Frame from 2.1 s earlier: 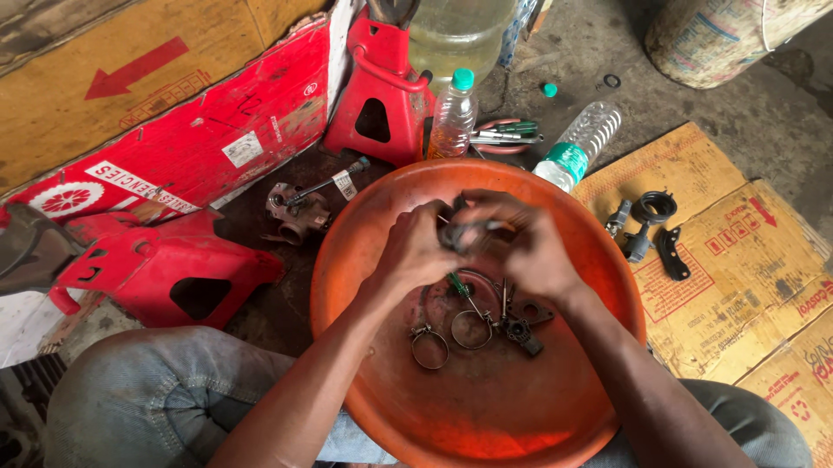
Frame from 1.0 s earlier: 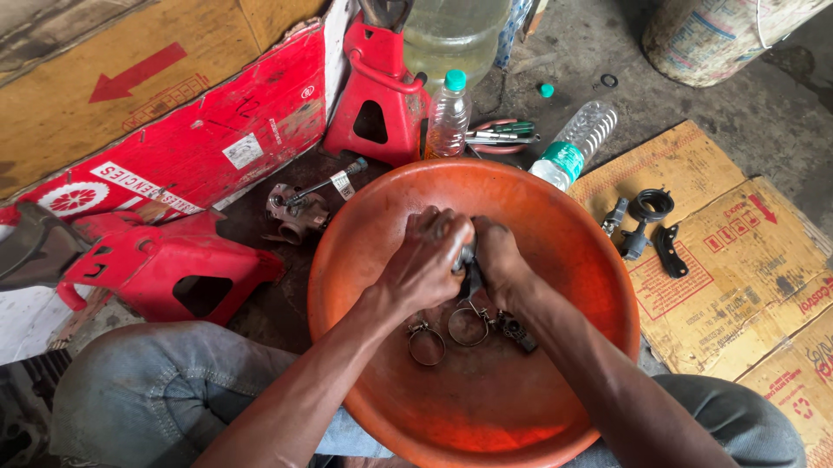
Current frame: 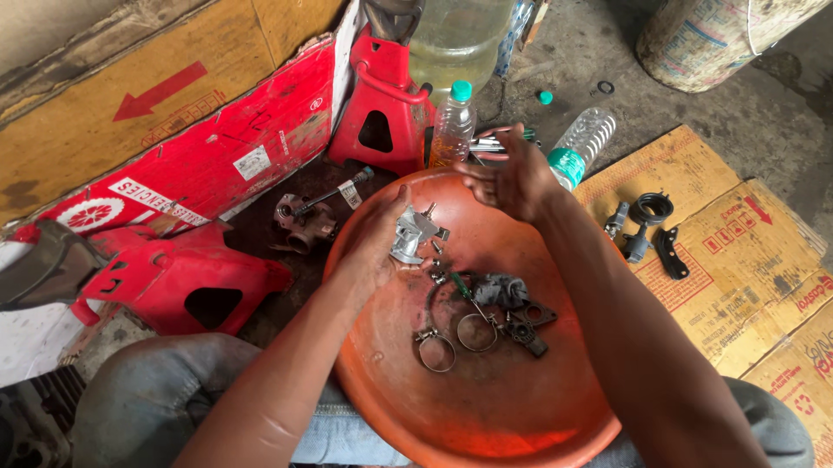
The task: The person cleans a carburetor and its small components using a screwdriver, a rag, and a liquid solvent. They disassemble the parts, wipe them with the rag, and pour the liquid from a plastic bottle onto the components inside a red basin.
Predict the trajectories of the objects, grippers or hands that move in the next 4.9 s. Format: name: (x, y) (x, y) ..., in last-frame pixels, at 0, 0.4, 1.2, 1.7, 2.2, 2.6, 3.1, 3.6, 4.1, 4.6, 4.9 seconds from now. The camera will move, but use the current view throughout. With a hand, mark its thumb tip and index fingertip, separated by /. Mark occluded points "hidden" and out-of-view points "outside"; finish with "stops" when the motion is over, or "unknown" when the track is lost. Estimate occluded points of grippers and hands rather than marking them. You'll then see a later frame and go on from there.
silver metal carburetor intake pipe: (414, 237) (409, 236) (446, 243) (445, 235) (443, 240) (444, 240) (445, 232) (442, 232) (437, 218) (446, 226) (450, 228)
green-capped plastic bottle of amber solvent: (453, 129) (439, 136) (570, 161) (574, 164) (569, 167) (582, 159) (585, 161) (584, 161) (596, 151) (587, 160) (599, 154)
left hand: (402, 188)/(423, 213) (399, 190)/(420, 211) (455, 246)/(439, 227) (455, 253)/(445, 229) (462, 246)/(440, 213) (460, 246)/(435, 240) (440, 233)/(429, 214) (429, 212)/(431, 223) (417, 205)/(418, 221) (442, 236)/(427, 233) (445, 244)/(437, 220)
right hand: (520, 124)/(490, 138) (483, 103)/(438, 125) (535, 189)/(565, 144) (533, 193)/(560, 149) (535, 188)/(562, 145) (543, 190)/(566, 144) (548, 185)/(576, 137) (546, 190)/(591, 130) (545, 187)/(582, 138) (541, 192)/(574, 143) (548, 188)/(582, 141)

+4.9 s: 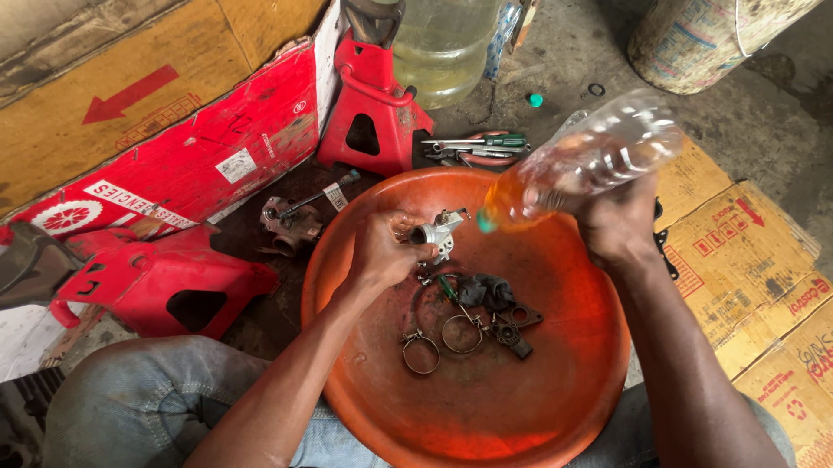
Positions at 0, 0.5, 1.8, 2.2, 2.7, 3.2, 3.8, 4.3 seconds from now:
silver metal carburetor intake pipe: (437, 235) (435, 233) (428, 212) (423, 208) (425, 216) (412, 212) (419, 209) (419, 221)
green-capped plastic bottle of amber solvent: (581, 162) (580, 165) (583, 165) (580, 164) (605, 151) (602, 153) stops
left hand: (432, 251)/(424, 227) (434, 248)/(424, 228) (405, 220)/(403, 201) (419, 224)/(401, 199) (401, 216)/(411, 215) (402, 207)/(421, 214) (404, 203)/(424, 221) (398, 220)/(416, 226)
right hand: (532, 196)/(568, 148) (551, 188)/(609, 131) (545, 189)/(573, 145) (547, 183)/(583, 137) (565, 171)/(602, 131) (568, 175)/(607, 131) (557, 175)/(596, 134) (554, 176)/(595, 129)

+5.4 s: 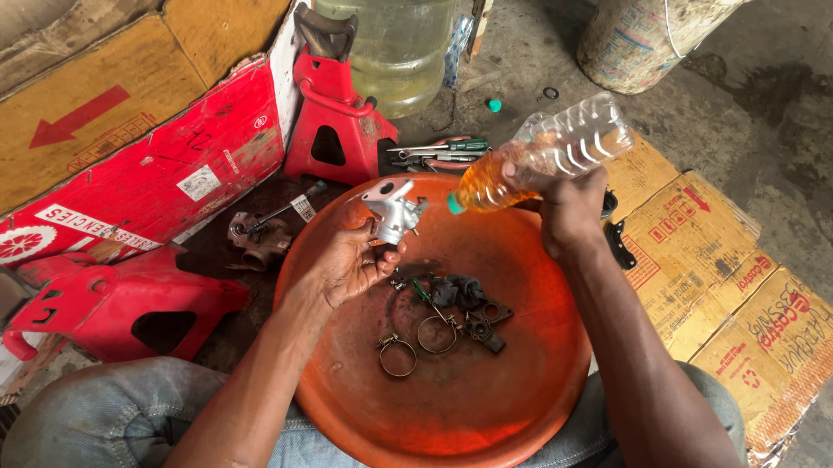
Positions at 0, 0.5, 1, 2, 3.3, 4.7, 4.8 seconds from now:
silver metal carburetor intake pipe: (393, 211) (369, 174) (411, 198) (396, 227) (415, 244) (667, 253) (667, 253)
green-capped plastic bottle of amber solvent: (543, 155) (517, 191) (488, 218) (521, 170) (642, 151) (764, 164) (715, 161)
left hand: (373, 219)/(395, 229) (359, 201)/(397, 190) (384, 205)/(394, 196) (404, 237)/(379, 188) (382, 246)/(388, 226) (632, 205)/(630, 207) (598, 205)/(597, 210)
right hand: (514, 171)/(536, 146) (539, 158)/(514, 169) (492, 187)/(479, 198) (500, 175)/(507, 167) (678, 127)/(627, 130) (786, 158)/(723, 164) (733, 143)/(681, 157)

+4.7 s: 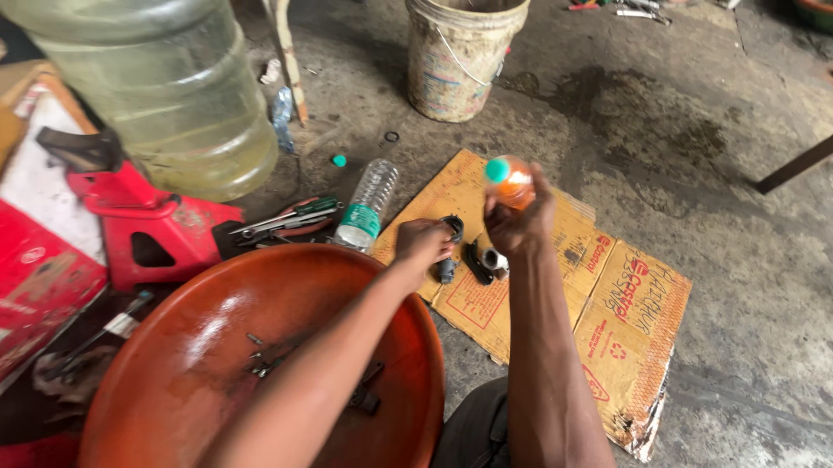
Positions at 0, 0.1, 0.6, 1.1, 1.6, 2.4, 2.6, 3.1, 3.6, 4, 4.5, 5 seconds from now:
dark grey rag: outside outside outside outside (158, 459) (196, 399) (193, 379) (205, 386) (234, 359) (118, 390) (143, 375) (139, 386)
green-capped plastic bottle of amber solvent: (510, 182) (469, 190) (286, 253) (232, 259) (173, 240) stops
small black carburetor component: (366, 399) (366, 399) (366, 399) (366, 399) (366, 399) (366, 399) (366, 399) (366, 399) (325, 402) (234, 346) (224, 348) (205, 353)
left hand: (449, 231)/(449, 232) (409, 243)/(411, 247) (233, 376)/(240, 380) (241, 376)/(244, 372) (244, 398)/(251, 376) (229, 385)/(241, 374) (210, 404)/(230, 396) (251, 408)/(250, 389) (303, 395)/(316, 385) (211, 336)/(221, 331) (219, 348)/(222, 340) (189, 338)/(197, 325)
right hand: (539, 166)/(503, 179) (491, 164)/(463, 182) (312, 224)/(285, 241) (272, 222)/(249, 245) (297, 379)/(284, 359) (295, 356)/(286, 329) (289, 336)/(281, 322) (278, 365)/(275, 352) (308, 330)/(297, 303) (230, 347)/(220, 331) (223, 344)/(235, 329) (216, 360)/(213, 341)

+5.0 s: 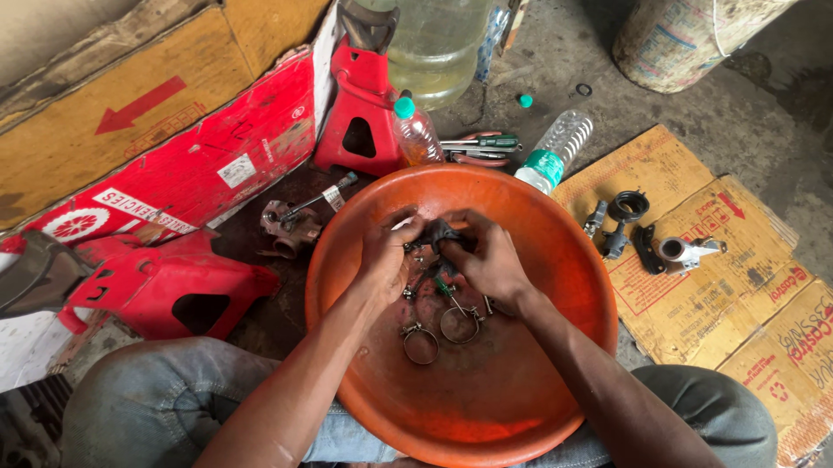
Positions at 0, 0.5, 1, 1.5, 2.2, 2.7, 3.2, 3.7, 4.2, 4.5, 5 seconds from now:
dark grey rag: (449, 237) (458, 264) (477, 234) (477, 234) (462, 237) (481, 232) (494, 281) (490, 272) (461, 265) (447, 261) (448, 272)
small black carburetor component: (419, 241) (406, 253) (409, 253) (485, 276) (477, 291) (421, 274) (405, 266) (406, 275) (407, 271) (406, 272) (408, 279)
left hand: (419, 222)/(423, 214) (407, 236)/(411, 236) (410, 227)/(424, 230) (459, 242)/(463, 243) (461, 235)/(478, 239) (427, 230)/(430, 246) (401, 216)/(403, 243) (414, 237)/(416, 251) (402, 220)/(411, 247) (400, 218)/(419, 244) (408, 221)/(424, 246)
right hand: (449, 247)/(447, 230) (456, 273)/(445, 258) (484, 214)/(470, 220) (474, 187)/(467, 222) (463, 178)/(466, 212) (459, 236)/(468, 237) (491, 241)/(477, 245) (471, 268)/(477, 243) (462, 271)/(458, 252) (447, 284)/(446, 261) (455, 261)/(441, 254)

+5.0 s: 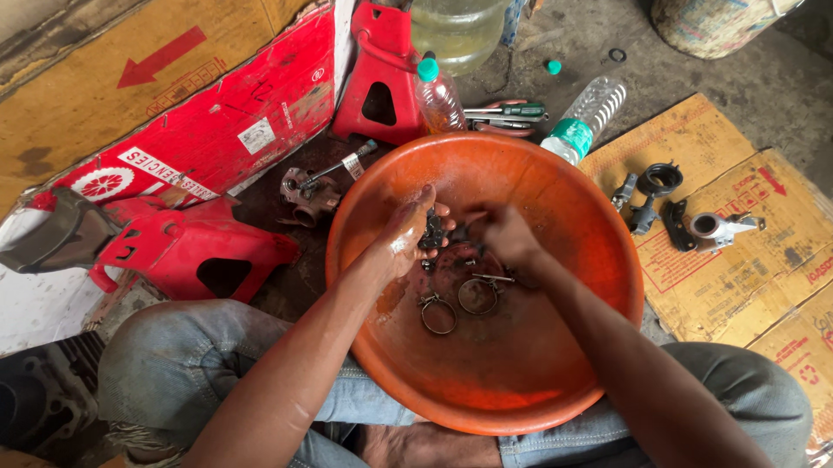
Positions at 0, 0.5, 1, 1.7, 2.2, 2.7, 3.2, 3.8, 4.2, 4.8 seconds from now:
dark grey rag: (469, 241) (484, 206) (466, 217) (453, 224) (450, 227) (445, 222) (440, 223) (447, 214) (444, 228) (463, 218)
small black carburetor component: (432, 233) (448, 237) (469, 256) (462, 258) (446, 242) hidden hidden hidden hidden hidden
left hand: (428, 187)/(444, 214) (442, 196)/(463, 219) (458, 213)/(477, 223) (460, 213)/(479, 232) (430, 195)/(458, 212) (432, 189)/(454, 211) (427, 187)/(448, 208) (430, 187)/(453, 209) (408, 190)/(433, 200) (431, 188)/(449, 205)
right hand: (476, 229)/(462, 222) (479, 165)/(477, 196) (462, 164)/(466, 207) (455, 168)/(457, 202) (455, 230)/(448, 215) (450, 234)/(445, 220) (464, 244)/(444, 225) (470, 227)/(462, 207) (448, 239)/(443, 214) (456, 211)/(464, 207)

